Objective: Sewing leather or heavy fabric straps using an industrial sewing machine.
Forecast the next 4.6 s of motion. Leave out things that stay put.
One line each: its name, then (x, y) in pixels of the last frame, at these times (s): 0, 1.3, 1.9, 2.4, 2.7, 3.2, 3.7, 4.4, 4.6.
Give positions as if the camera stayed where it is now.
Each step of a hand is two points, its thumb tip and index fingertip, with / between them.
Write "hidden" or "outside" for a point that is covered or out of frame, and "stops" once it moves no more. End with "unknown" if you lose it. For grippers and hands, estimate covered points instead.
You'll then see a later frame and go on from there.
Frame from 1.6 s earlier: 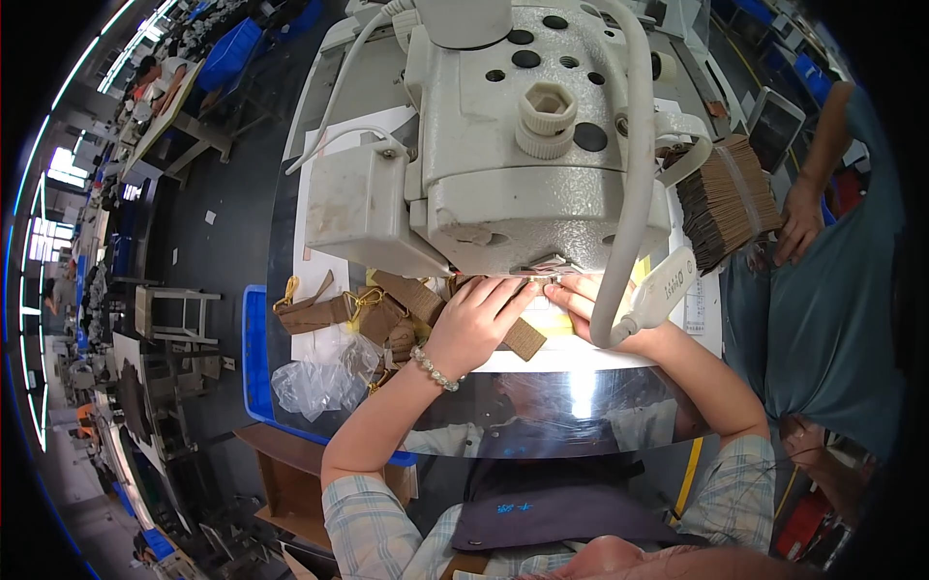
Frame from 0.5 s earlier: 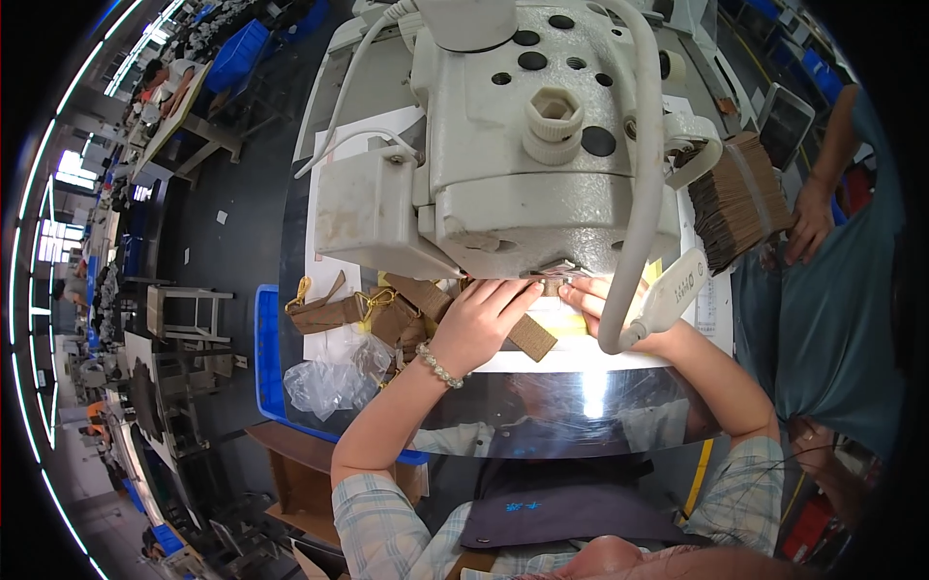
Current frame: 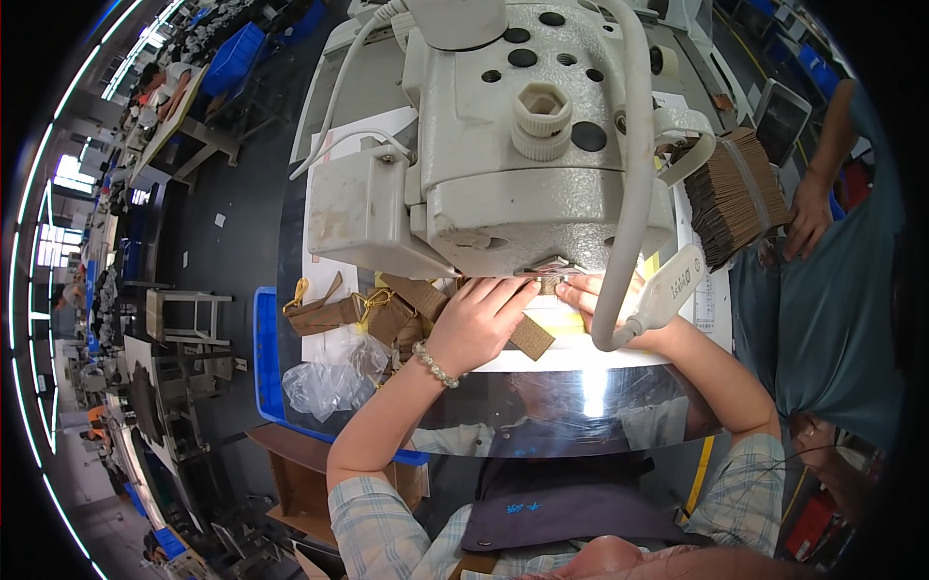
left hand: (518, 317)/(531, 285) (510, 312)/(532, 284) (505, 305)/(527, 283) (509, 305)/(531, 283) (511, 304)/(534, 282) (511, 305)/(531, 285) (509, 301)/(531, 282) (488, 282)/(499, 265) (486, 279)/(498, 265)
right hand: (583, 320)/(562, 289) (583, 323)/(563, 291) (588, 315)/(566, 285) (582, 308)/(565, 283) (578, 305)/(565, 287) (578, 303)/(567, 287) (582, 304)/(569, 286) (587, 278)/(581, 272) (587, 275)/(585, 271)

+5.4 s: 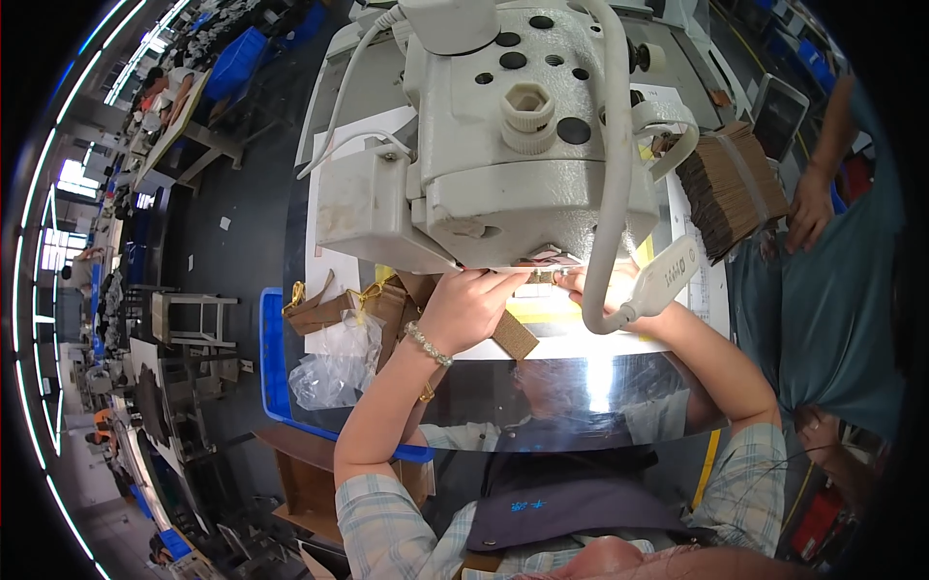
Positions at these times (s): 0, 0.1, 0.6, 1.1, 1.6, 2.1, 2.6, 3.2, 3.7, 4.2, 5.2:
brown webbing strap with gold snap hook: (544, 277) (545, 277) (553, 275) (545, 276) (544, 279) hidden hidden hidden hidden (540, 279) (541, 302)
brown webbing strap with gold snap hook: (511, 333) (511, 333) (511, 333) (511, 333) (511, 333) (511, 333) (511, 333) (511, 333) (511, 333) (511, 333) (538, 344)
left hand: (503, 297)/(525, 274) (506, 296)/(528, 274) (528, 288)/(539, 267) (517, 291)/(524, 270) (516, 304)/(525, 274) (517, 305)/(520, 284) (520, 302)/(522, 280) (510, 283)/(501, 277) (507, 288)/(504, 277) (513, 304)/(525, 279) (521, 325)/(528, 308)
right hand: (582, 299)/(560, 284) (583, 299)/(561, 284) (580, 294)/(562, 282) (582, 297)/(563, 284) (581, 301)/(568, 286) (582, 306)/(569, 283) (577, 303)/(565, 279) (581, 281)/(561, 261) (579, 284)/(562, 264) (574, 296)/(564, 276) (583, 314)/(570, 304)

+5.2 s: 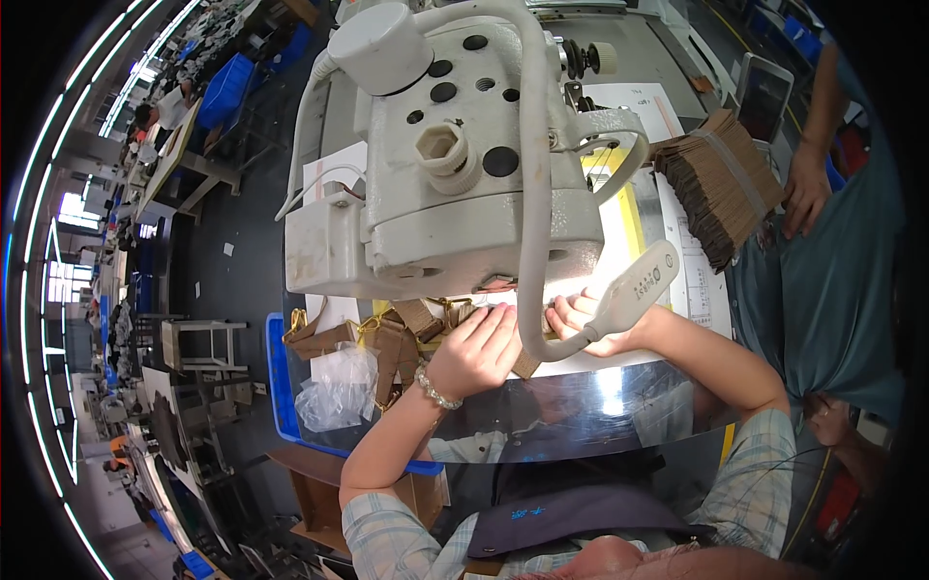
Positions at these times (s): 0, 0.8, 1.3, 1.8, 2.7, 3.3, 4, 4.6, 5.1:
brown webbing strap with gold snap hook: (531, 315) (557, 375) (550, 355) (551, 365) (585, 354) (658, 340) stops
brown webbing strap with gold snap hook: (523, 361) (508, 365) (508, 365) (508, 365) (524, 372) (510, 410) (609, 360) stops
left hand: (512, 339)/(517, 322) (544, 362)/(535, 345) (561, 391)/(536, 380) (554, 383)/(548, 374) (546, 396)/(550, 367) (529, 404)/(519, 371) (455, 433)/(443, 419) (497, 441)/(494, 445) (512, 441)/(512, 447)
right hand: (574, 324)/(559, 315) (597, 364)/(587, 346) (602, 356)/(588, 338) (613, 364)/(611, 356) (655, 332)/(648, 332) (669, 342)/(668, 327) (631, 401)/(637, 403) (592, 456)/(596, 459) (629, 423)/(635, 428)

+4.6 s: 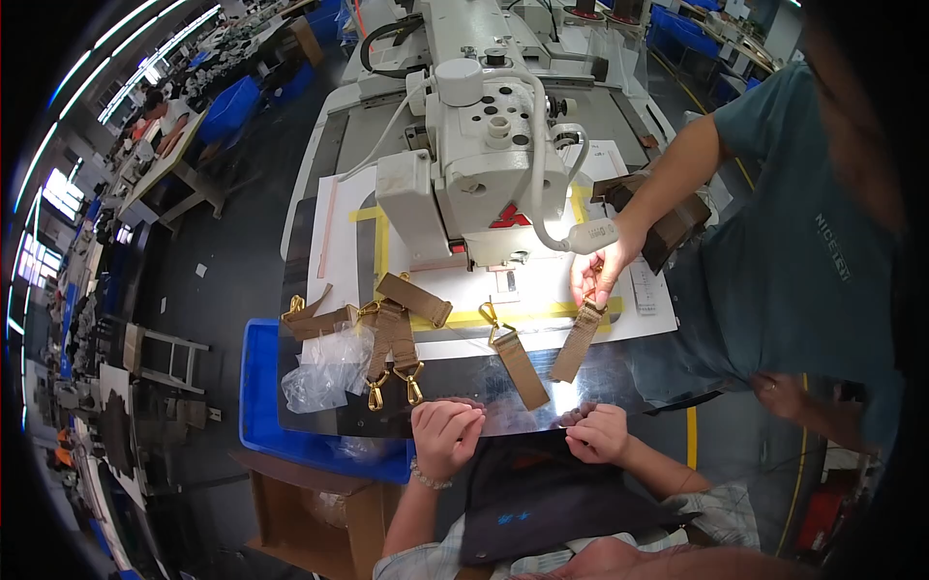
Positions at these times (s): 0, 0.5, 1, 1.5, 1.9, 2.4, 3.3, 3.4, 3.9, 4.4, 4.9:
left hand: (479, 418)/(478, 416) (493, 416)/(496, 415) (492, 414)/(498, 420) (493, 415)/(497, 422) (495, 409)/(497, 426) (492, 412)/(497, 422) (494, 409)/(498, 417) (494, 409)/(499, 416) (498, 409)/(507, 411) (501, 404)/(508, 399) (507, 401)/(513, 390)
right hand: (567, 433)/(571, 432) (597, 394)/(603, 399) (619, 381)/(619, 399) (608, 387)/(608, 402) (594, 399)/(594, 416) (611, 389)/(604, 404) (606, 390)/(602, 405) (606, 390)/(602, 405) (610, 391)/(611, 408) (597, 410)/(607, 422) (594, 411)/(605, 418)

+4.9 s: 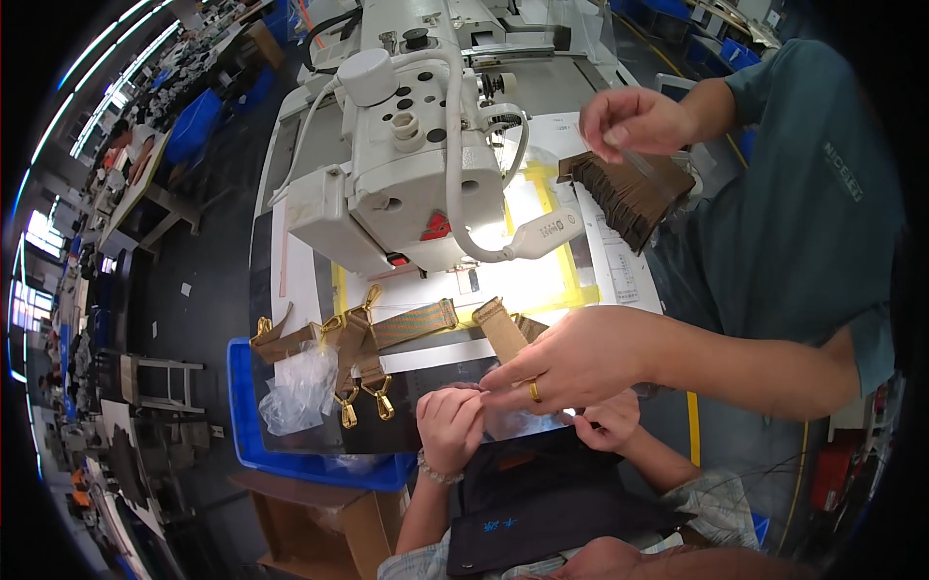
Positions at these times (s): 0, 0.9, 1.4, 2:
brown webbing strap with gold snap hook: (502, 332) (441, 343) (519, 361) (526, 363)
left hand: (482, 408)/(486, 397) (449, 359)/(429, 338) (508, 393)/(515, 377) (512, 390)/(515, 377)
right hand: (575, 412)/(588, 419) (525, 401)/(523, 374) (529, 331)/(513, 338) (534, 357)/(521, 342)

